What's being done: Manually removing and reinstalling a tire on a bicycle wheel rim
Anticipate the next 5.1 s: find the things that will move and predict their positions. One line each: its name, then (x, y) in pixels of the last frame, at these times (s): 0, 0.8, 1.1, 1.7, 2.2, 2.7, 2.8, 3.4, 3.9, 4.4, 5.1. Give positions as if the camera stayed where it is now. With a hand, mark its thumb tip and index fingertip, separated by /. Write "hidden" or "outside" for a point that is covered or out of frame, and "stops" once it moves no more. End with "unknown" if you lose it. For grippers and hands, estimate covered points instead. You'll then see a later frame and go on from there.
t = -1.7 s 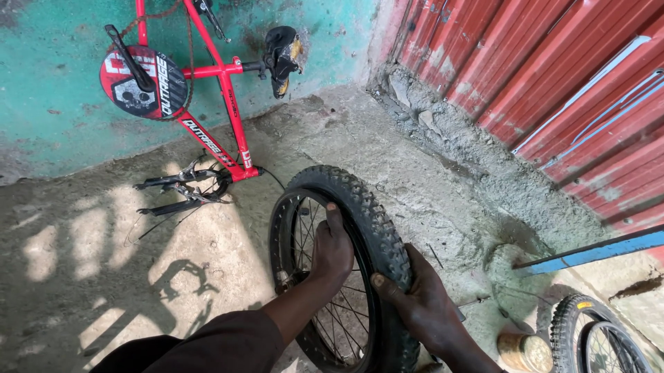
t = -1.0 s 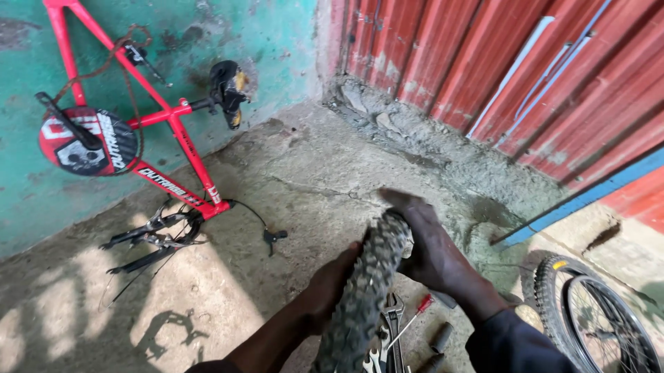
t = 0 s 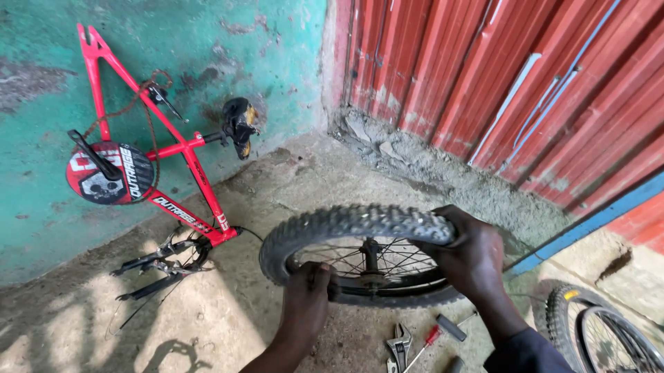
bicycle wheel with knobby black tire: (369, 259) (350, 247) (351, 246) (346, 253) (327, 262) (317, 254) (316, 253) (333, 276) (334, 286) (326, 288) (316, 292)
left hand: (324, 261)/(334, 283) (308, 234)/(306, 235) (305, 233)/(303, 233) (294, 222)/(295, 209) (299, 206)/(285, 214) (270, 197)/(260, 211) (269, 196)/(258, 212) (326, 218)/(311, 221) (329, 226)/(316, 228) (336, 233)/(322, 231) (333, 233)/(315, 234)
right hand: (419, 242)/(433, 216) (423, 239)/(446, 213) (428, 240)/(449, 216) (442, 233)/(458, 213) (423, 239)/(427, 235) (422, 253)/(442, 222) (413, 260)/(437, 229) (410, 204)/(409, 163) (406, 214)/(405, 190) (407, 225)/(401, 207) (397, 217)/(403, 211)

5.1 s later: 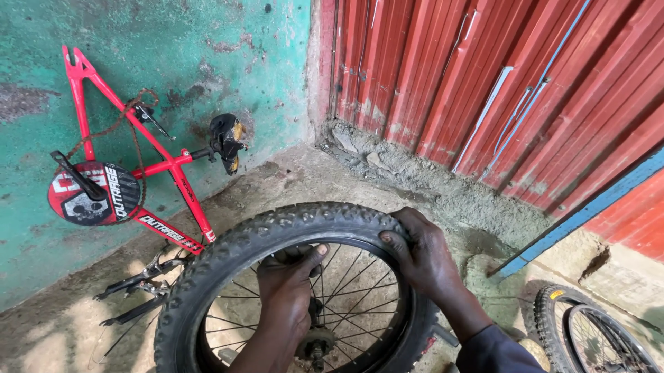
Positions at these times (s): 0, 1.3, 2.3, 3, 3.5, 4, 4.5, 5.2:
bicycle wheel with knobby black tire: (306, 311) (280, 266) (267, 247) (319, 218) (314, 258) (294, 233) (297, 215) (271, 214)
left hand: (321, 252)/(303, 253) (205, 212)/(214, 224) (167, 212)/(183, 228) (296, 271)/(264, 208) (313, 284)/(290, 262) (313, 245)/(286, 241) (307, 256)/(268, 226) (279, 244)/(243, 232)
right hand: (381, 233)/(387, 227) (391, 274)/(389, 258) (373, 275)/(373, 267) (413, 246)/(417, 235) (416, 246)/(419, 232) (409, 254)/(411, 250) (399, 255)/(400, 253) (382, 261)/(386, 252)

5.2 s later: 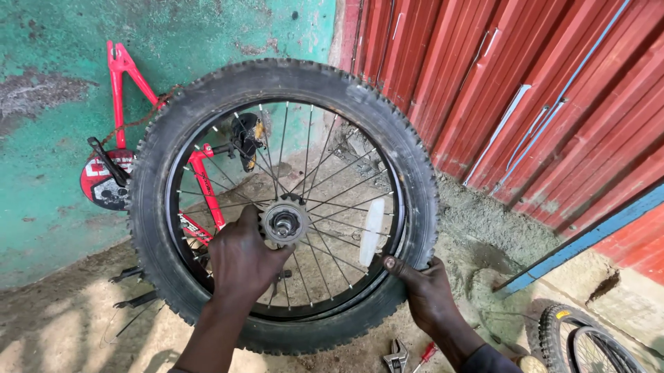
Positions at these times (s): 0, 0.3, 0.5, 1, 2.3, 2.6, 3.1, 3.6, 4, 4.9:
bicycle wheel with knobby black tire: (284, 212) (274, 222) (271, 233) (267, 268) (329, 356) (334, 358) (357, 347) (357, 350) (341, 336) (337, 296)
left hand: (289, 242)/(257, 227) (273, 249)/(245, 220) (273, 254)/(247, 239) (270, 279)/(255, 259) (342, 340)/(332, 329) (339, 342)/(341, 311) (336, 349)/(335, 314) (340, 350)/(338, 317) (334, 337)/(339, 304) (313, 265)/(311, 273)
right hand: (388, 266)/(393, 258) (376, 277)/(379, 271) (372, 275)/(378, 268) (370, 323)/(353, 297) (358, 348)/(357, 332) (362, 344)/(358, 321) (370, 348)/(365, 311) (375, 344)/(374, 322) (374, 337)/(372, 310) (334, 334)/(344, 314)

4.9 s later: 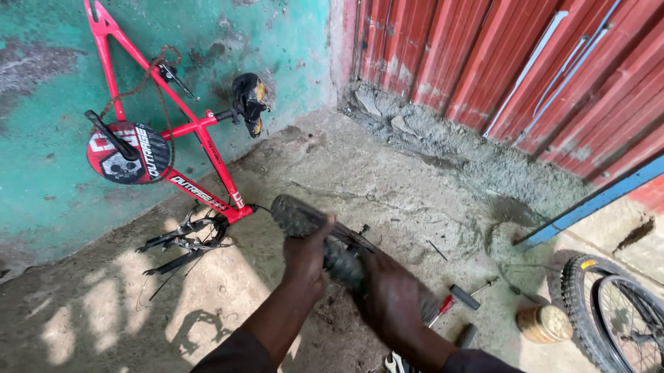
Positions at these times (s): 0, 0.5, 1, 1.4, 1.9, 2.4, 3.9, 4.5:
bicycle wheel with knobby black tire: (351, 254) (330, 298) (353, 263) (356, 251) (335, 258) (299, 251) (260, 260) (256, 260)
left hand: (324, 224)/(323, 233) (313, 289)/(319, 269) (310, 242)/(307, 241) (337, 220)/(332, 216) (347, 217)/(352, 223) (284, 183)/(291, 176) (188, 174)/(218, 175) (172, 177)/(201, 176)
right hand: (350, 290)/(359, 271) (388, 273)/(386, 218) (390, 254)/(406, 236) (402, 243)/(427, 205) (407, 251)/(427, 204) (401, 207)/(426, 177) (366, 254)/(369, 225) (354, 275)/(373, 227)

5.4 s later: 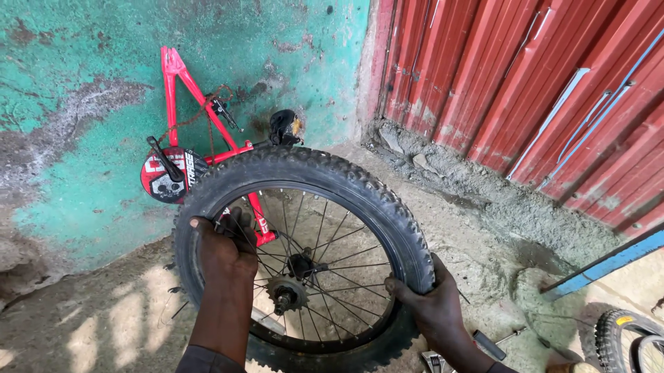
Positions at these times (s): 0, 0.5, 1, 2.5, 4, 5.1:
bicycle wheel with knobby black tire: (301, 265) (328, 246) (360, 272) (311, 266) (301, 249) (304, 250)
left hand: (193, 221)/(224, 210) (238, 210)/(252, 210) (370, 264)/(338, 247) (290, 223)/(290, 220) (255, 216)/(256, 218) (246, 206)/(256, 213)
right hand: (391, 288)/(406, 256) (410, 260)/(430, 236) (396, 275)/(413, 252) (409, 274)/(417, 240) (396, 284)/(400, 275) (401, 294)/(403, 285)

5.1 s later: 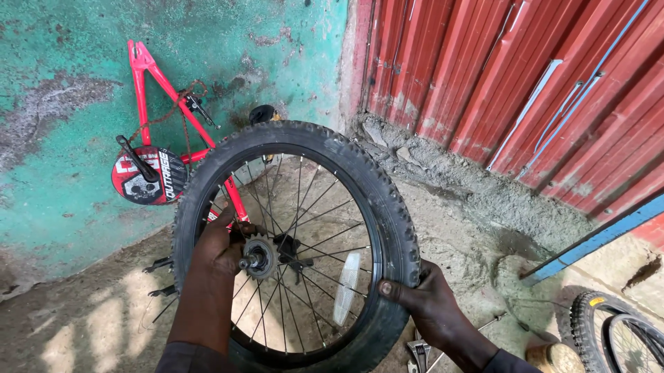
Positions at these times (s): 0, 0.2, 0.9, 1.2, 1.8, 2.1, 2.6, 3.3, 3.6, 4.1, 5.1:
bicycle wheel with knobby black tire: (285, 249) (285, 246) (278, 237) (286, 234) (297, 239) (293, 243) (295, 240) (324, 258) (319, 262) (311, 288) (333, 303)
left hand: (225, 205)/(237, 212) (226, 202)/(238, 211) (207, 212)/(228, 215) (216, 211)/(235, 216) (226, 216)/(246, 225) (224, 217)/(241, 221) (230, 205)/(246, 220) (311, 209)/(303, 223) (312, 209)/(303, 227) (372, 252)/(344, 252) (393, 288)/(374, 269)
right hand: (382, 291)/(384, 281) (389, 283)/(387, 268) (376, 288)/(376, 284) (374, 283)/(381, 271) (399, 269)/(394, 270) (398, 267)/(395, 262) (414, 240)/(412, 237) (443, 222)/(436, 228) (448, 227)/(438, 226) (412, 210)/(420, 195) (386, 233)/(391, 214)

